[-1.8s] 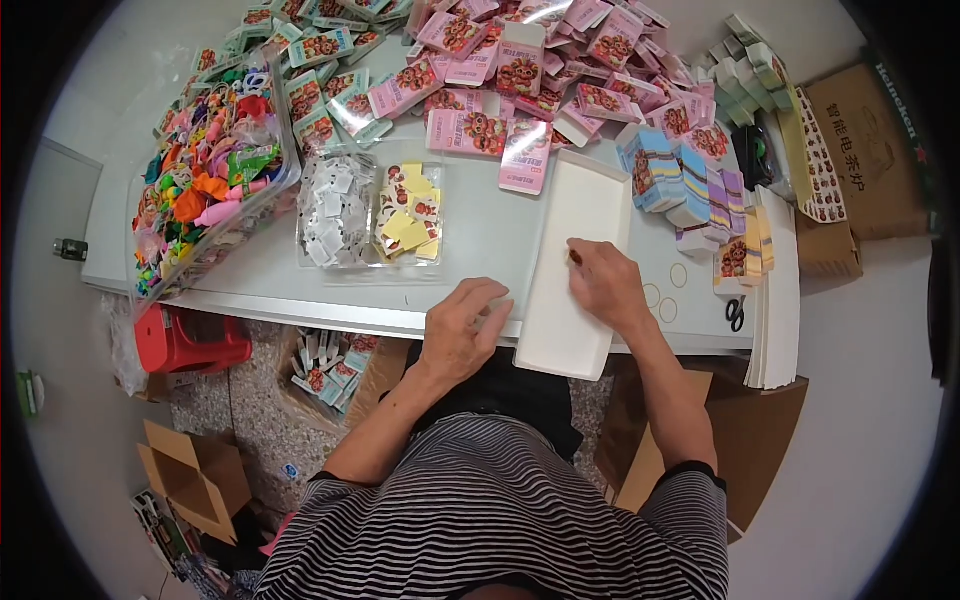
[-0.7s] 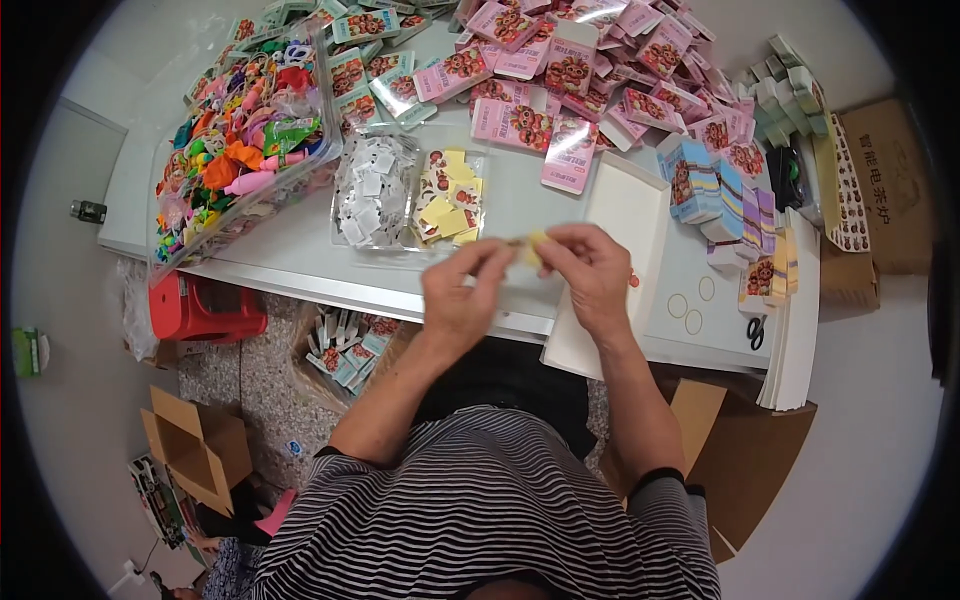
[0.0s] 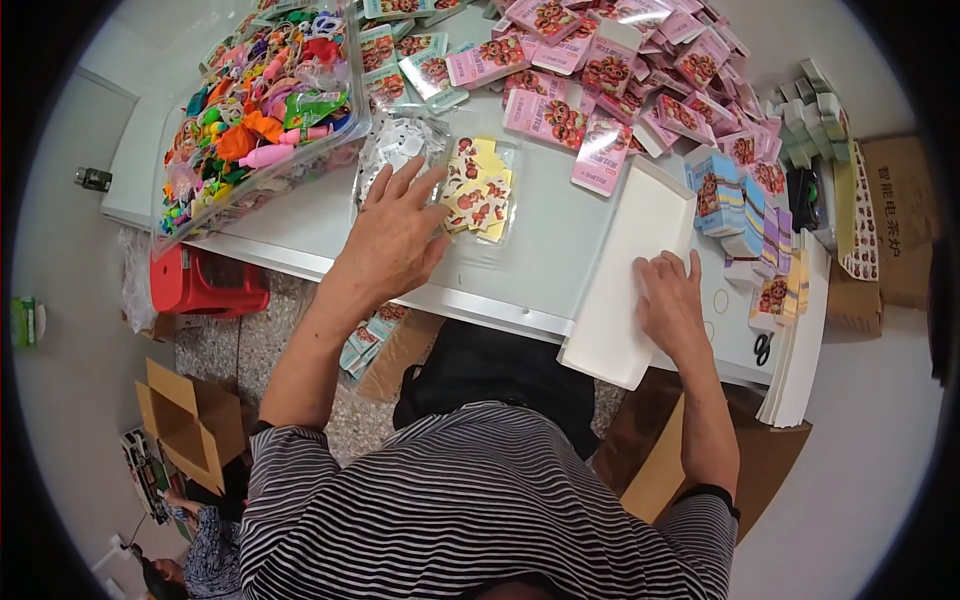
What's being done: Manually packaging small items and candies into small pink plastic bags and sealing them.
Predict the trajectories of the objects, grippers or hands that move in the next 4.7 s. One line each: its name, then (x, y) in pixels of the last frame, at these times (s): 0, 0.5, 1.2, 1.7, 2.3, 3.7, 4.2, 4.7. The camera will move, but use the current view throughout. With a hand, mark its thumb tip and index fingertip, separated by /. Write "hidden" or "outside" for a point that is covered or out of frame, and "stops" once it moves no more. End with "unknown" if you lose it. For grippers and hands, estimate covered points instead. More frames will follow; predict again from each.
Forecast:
yellow-backed red cartoon sticker: (655, 282) (654, 277) (655, 257) (655, 242) (662, 251) (526, 311) (509, 305) hidden
left hand: (440, 240)/(442, 212) (429, 253)/(428, 221) (450, 264)/(455, 213) (362, 259)/(354, 241) (363, 266)/(359, 255) (508, 319)/(511, 312) (498, 312)/(498, 307) (326, 222)/(322, 214)
right hand: (652, 296)/(644, 264) (664, 285)/(661, 264) (666, 284)/(658, 264) (670, 270)/(667, 240) (660, 257)/(668, 240) (552, 326)/(551, 316) (540, 316)/(541, 304) (500, 198)/(502, 177)

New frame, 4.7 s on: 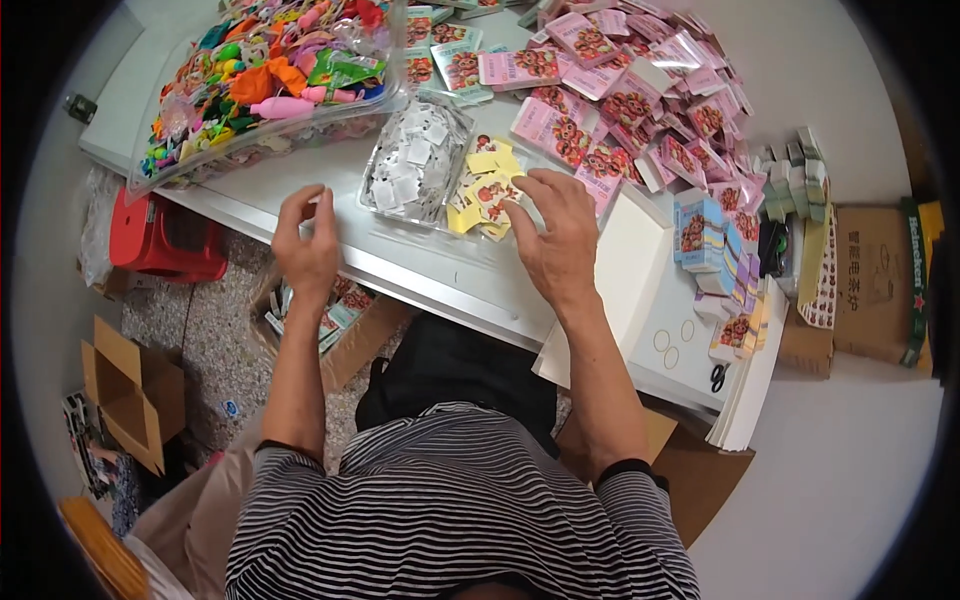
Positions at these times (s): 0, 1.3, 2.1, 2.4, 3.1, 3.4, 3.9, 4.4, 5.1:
yellow-backed dark cartoon sticker: hidden hidden hidden hidden hidden hidden (512, 130) (520, 158) (516, 153)
left hand: (322, 195)/(318, 186) (319, 185)/(314, 182) (388, 194)/(367, 161) (389, 200)/(380, 183) (386, 200)/(384, 179) (388, 202)/(382, 181) (393, 200)/(383, 175) (514, 188)/(503, 165) (507, 181)/(504, 175)
right hand: (512, 203)/(520, 183) (504, 186)/(503, 182) (493, 200)/(469, 173) (506, 146)/(499, 134) (533, 133)/(544, 109) (506, 193)/(493, 167) (525, 147)/(531, 153) (536, 182)/(535, 187) (530, 170)/(529, 175)

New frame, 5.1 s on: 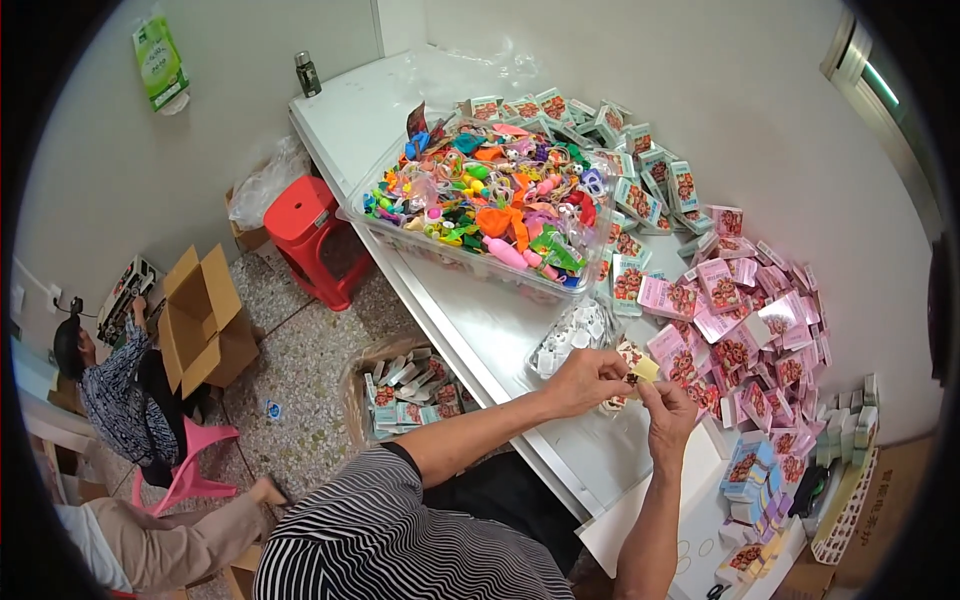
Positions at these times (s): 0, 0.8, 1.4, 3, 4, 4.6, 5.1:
left hand: (628, 387)/(627, 382) (516, 348)/(509, 331) (483, 346)/(480, 336) (481, 476)/(484, 485) (427, 443)/(431, 451) (477, 379)/(477, 365) (481, 297)/(478, 290)
right hand: (646, 385)/(643, 388) (662, 447)/(682, 430) (606, 535)/(635, 516) (621, 503)/(650, 481) (632, 483)/(659, 463) (636, 472)/(661, 452) (672, 465)/(684, 455)

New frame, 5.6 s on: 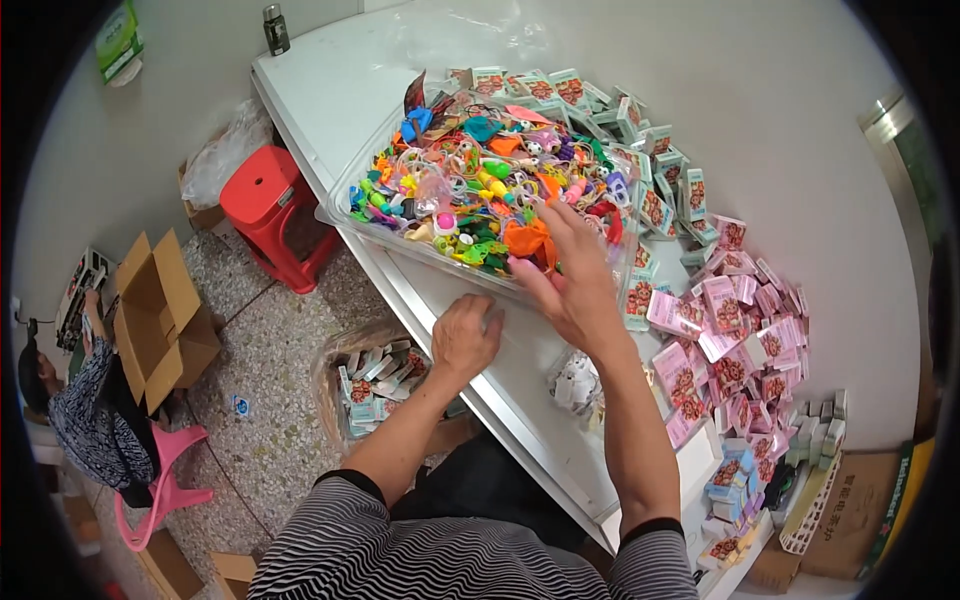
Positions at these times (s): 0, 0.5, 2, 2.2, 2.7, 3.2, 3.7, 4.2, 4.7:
pink toy bottle with blue label: (555, 264) (571, 253) (704, 380) (706, 392) (709, 422) (629, 467) (674, 473) (625, 471) (600, 461)
small pink printed box: (675, 375) (675, 375) (675, 375) (677, 373) (707, 397) (615, 441) (588, 454) (586, 450) (577, 448)
left hand: (498, 315)/(489, 304) (498, 317)/(488, 308) (490, 307)/(482, 299) (486, 301)/(477, 294) (473, 325)/(463, 306) (607, 478)/(620, 402) (583, 471)/(597, 425) (581, 466)/(598, 423) (576, 463)/(594, 424)
right hand: (531, 259)/(547, 211) (577, 213)/(577, 206) (735, 354)/(726, 353) (683, 372)/(712, 354) (690, 413)/(711, 381) (602, 478)/(630, 413) (713, 456)/(715, 439) (649, 457)/(650, 432) (614, 454)/(627, 422)

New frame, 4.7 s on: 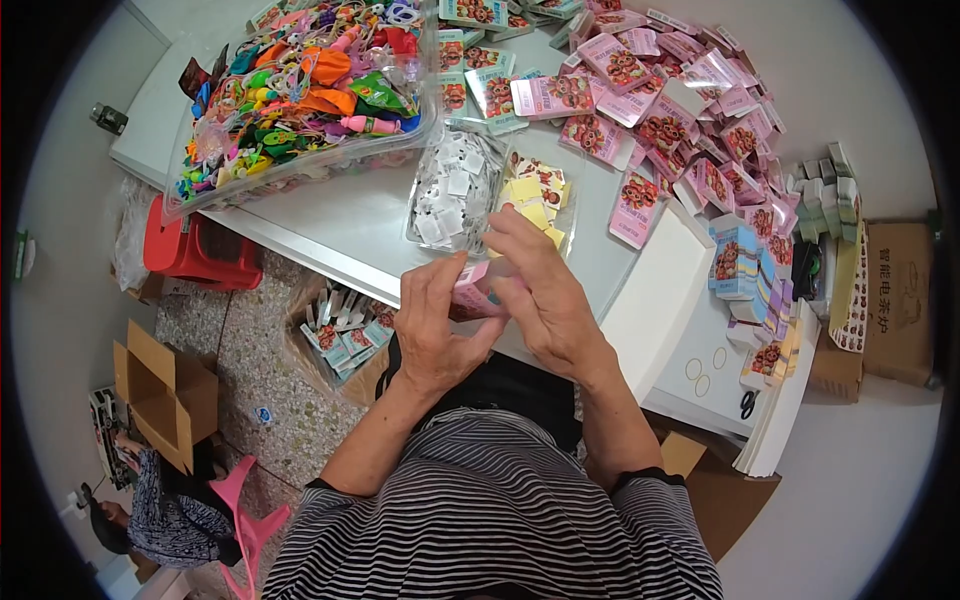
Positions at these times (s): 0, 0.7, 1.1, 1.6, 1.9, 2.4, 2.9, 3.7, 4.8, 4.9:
pink toy bottle with blue label: (497, 295) (468, 289) (471, 285) (473, 286) (473, 283) (476, 281) (469, 285) (440, 272) (390, 277) (392, 276)
small pink printed box: (474, 291) (442, 291) (440, 290) (445, 294) (445, 293) (444, 297) (442, 295) (420, 288) (377, 287) (381, 286)
small pink toy bottle with dark label: (370, 124) (370, 124) (370, 124) (370, 124) (370, 124) (370, 124) (370, 124) (370, 124) (539, 154) (573, 178)
left hand: (494, 310)/(464, 253) (481, 316)/(425, 261) (467, 310)/(428, 272) (467, 311)/(440, 285) (461, 307)/(437, 283) (450, 306)/(432, 282) (456, 307)/(435, 276) (437, 303)/(418, 276) (394, 305)/(380, 283) (400, 304)/(385, 282)
right hand: (507, 281)/(501, 232) (489, 296)/(490, 266) (499, 288)/(503, 266) (504, 288)/(512, 271) (506, 280)/(512, 265) (501, 274)/(502, 264) (485, 284)/(487, 268) (463, 228)/(459, 216) (557, 133)/(535, 113) (595, 157)/(561, 142)

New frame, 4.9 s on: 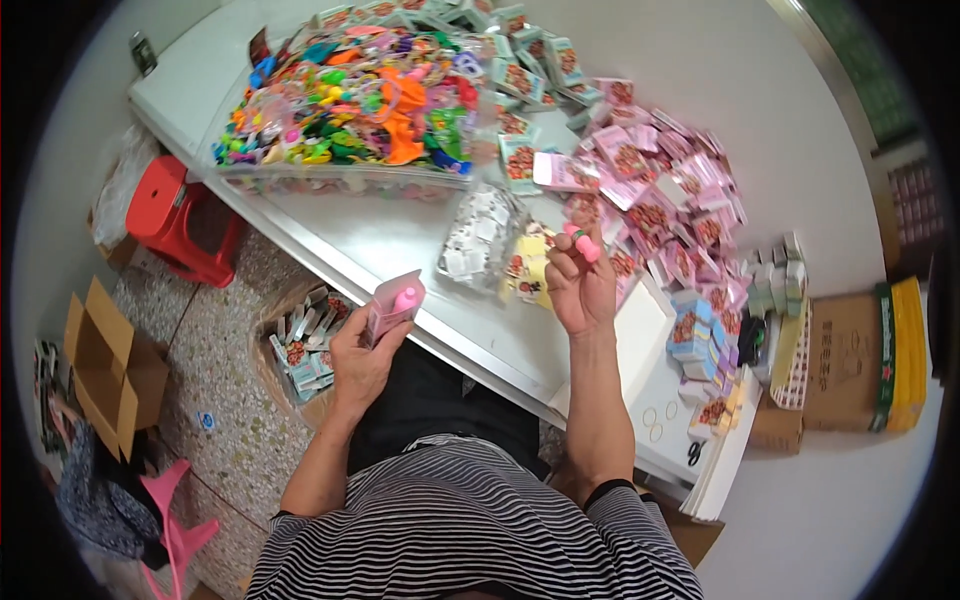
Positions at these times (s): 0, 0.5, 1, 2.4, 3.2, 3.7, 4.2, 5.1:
pink toy bottle with blue label: (403, 300) (436, 318) (445, 349) (472, 369) (450, 336) (405, 308) (419, 250) (448, 147)
small pink printed box: (391, 307) (423, 323) (434, 352) (459, 370) (433, 341) (389, 317) (439, 296) (390, 263)
small pink toy bottle with dark label: (582, 243) (621, 318) (628, 379) (601, 378) (547, 278) (429, 159) stops
left hand: (407, 328)/(395, 304) (434, 345)/(427, 321) (441, 374)/(437, 353) (463, 393)/(459, 370) (446, 363)/(434, 334) (404, 331)/(385, 306) (417, 311)/(420, 287) (396, 285)/(380, 264)
right hand: (601, 229)/(576, 213) (642, 311)/(622, 310) (641, 368)/(632, 384) (591, 367)/(582, 367) (533, 283)/(538, 275) (445, 253)/(443, 224) (458, 299)/(458, 279) (491, 138)/(503, 126)

